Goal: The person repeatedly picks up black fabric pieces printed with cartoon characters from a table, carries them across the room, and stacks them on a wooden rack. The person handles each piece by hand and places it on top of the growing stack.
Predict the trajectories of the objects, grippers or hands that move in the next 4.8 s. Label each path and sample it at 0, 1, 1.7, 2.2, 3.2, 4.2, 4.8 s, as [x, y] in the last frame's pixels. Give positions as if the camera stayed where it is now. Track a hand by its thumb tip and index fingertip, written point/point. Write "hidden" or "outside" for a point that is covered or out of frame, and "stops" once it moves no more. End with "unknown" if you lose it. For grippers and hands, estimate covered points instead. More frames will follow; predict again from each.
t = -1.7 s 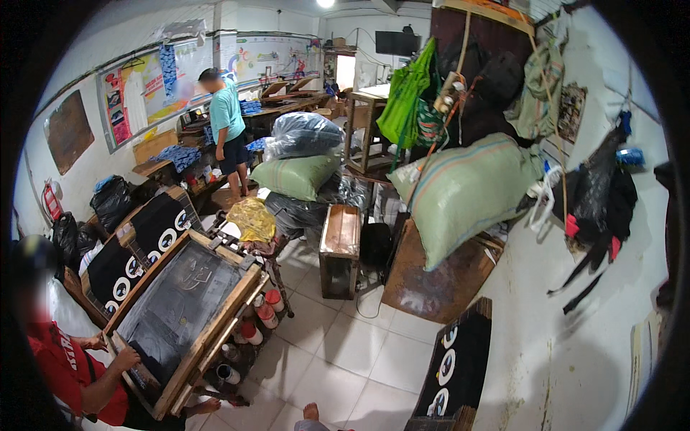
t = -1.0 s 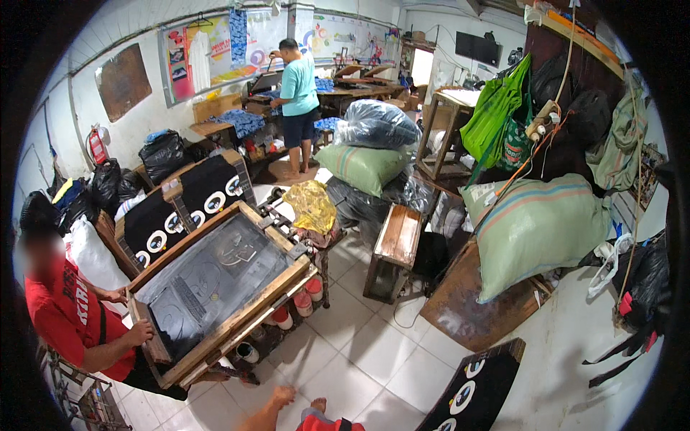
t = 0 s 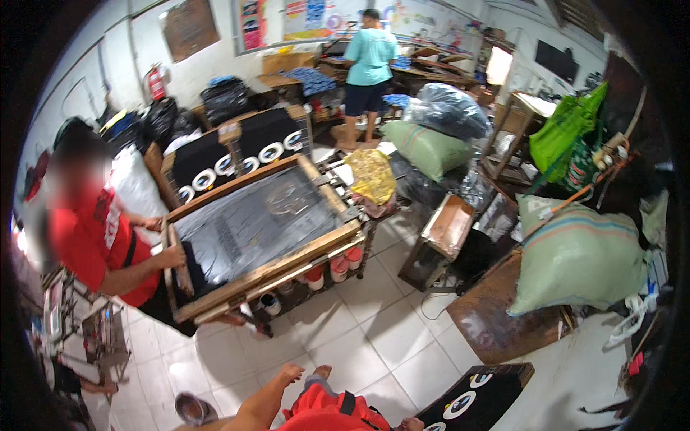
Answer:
board with black cartoon-cat printed fabric: hidden hidden hidden hidden [261, 267] [241, 230] [311, 374]
left hand: [304, 369]/[302, 372] [305, 366]/[306, 369] [271, 294]/[273, 293] [292, 330]/[297, 332] [261, 291]/[264, 291] [240, 275]/[238, 277] outside
right hand: [402, 420]/[402, 422] [388, 424]/[387, 425] [405, 415]/[405, 415] [388, 410]/[389, 411] [390, 427]/[390, 427] [395, 386]/[396, 385] [458, 394]/[454, 397]

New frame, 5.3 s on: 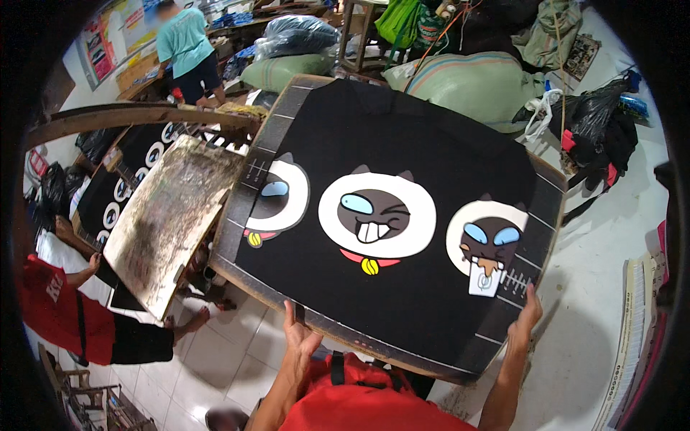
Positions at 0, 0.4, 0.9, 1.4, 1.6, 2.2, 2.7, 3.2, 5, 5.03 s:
board with black cartoon-cat printed fabric: [386, 221] [426, 186] [469, 180] [486, 189] [485, 187] [487, 188] [460, 208] [392, 291] [429, 276] [429, 276]
left hand: [286, 304]/[309, 296] [283, 239]/[319, 237] [308, 182]/[344, 191] unknown
right hand: [532, 286]/[525, 286] [573, 312]/[577, 319] [591, 148]/[587, 127] [612, 190]/[613, 171] [613, 196]/[614, 178] [615, 202]/[615, 181] [540, 202]/[542, 178] [414, 275]/[419, 275] [444, 269]/[451, 270] [444, 269]/[451, 270]

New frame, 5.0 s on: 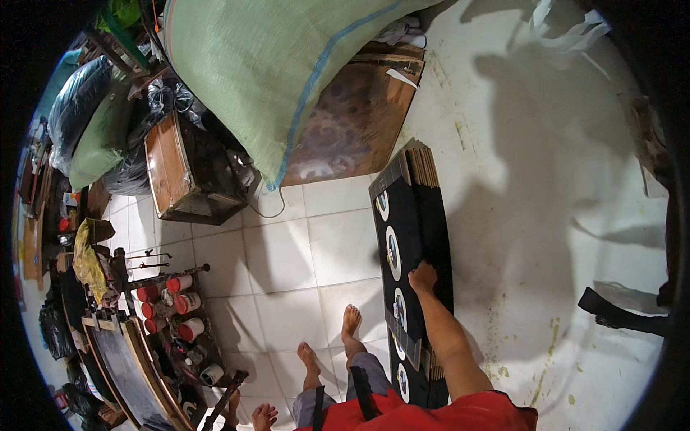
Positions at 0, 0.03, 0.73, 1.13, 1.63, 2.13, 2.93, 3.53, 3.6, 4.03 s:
left hand: [265, 405]/[267, 405] [266, 405]/[268, 405] [267, 395]/[268, 394] [243, 381]/[246, 380] [254, 389]/[257, 390] [284, 406]/[287, 405] [300, 411]/[302, 407] [282, 395]/[285, 391] [280, 393]/[283, 389] [271, 396]/[272, 390]
right hand: [413, 272]/[422, 267] [413, 272]/[422, 266] [391, 331]/[404, 320] [367, 400]/[374, 393] [365, 414]/[372, 408] [393, 399]/[398, 393] [394, 373]/[397, 368] [377, 376]/[382, 373] [374, 377]/[380, 373] [367, 379]/[372, 379]

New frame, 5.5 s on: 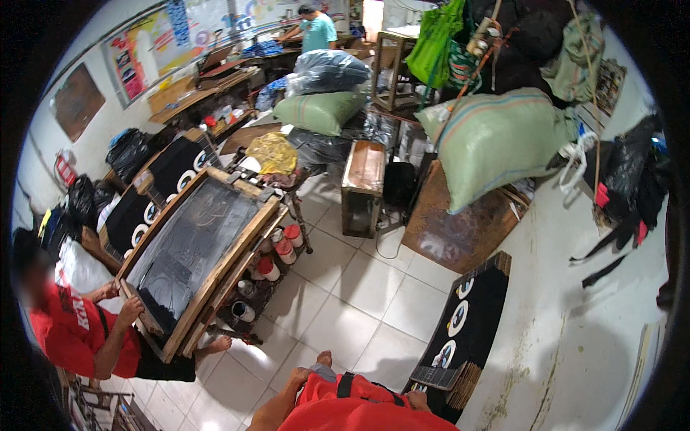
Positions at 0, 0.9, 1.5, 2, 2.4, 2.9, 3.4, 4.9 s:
board with black cartoon-cat printed fabric: hidden hidden [215, 281] [200, 263] [199, 258] [183, 255] [268, 336] [433, 262]
left hand: [312, 370]/[311, 375] [312, 370]/[310, 371] [306, 362]/[308, 365] [212, 276]/[221, 277] [220, 292]/[226, 295] [202, 287]/[200, 290] [268, 417]/[264, 420] [312, 285]/[350, 289]
right hand: [405, 395]/[407, 398] [400, 390]/[400, 392] [403, 386]/[403, 388] [409, 374]/[409, 377] [375, 345]/[377, 343] [398, 340]/[398, 338] [412, 279]/[404, 292] [626, 309]/[654, 278]

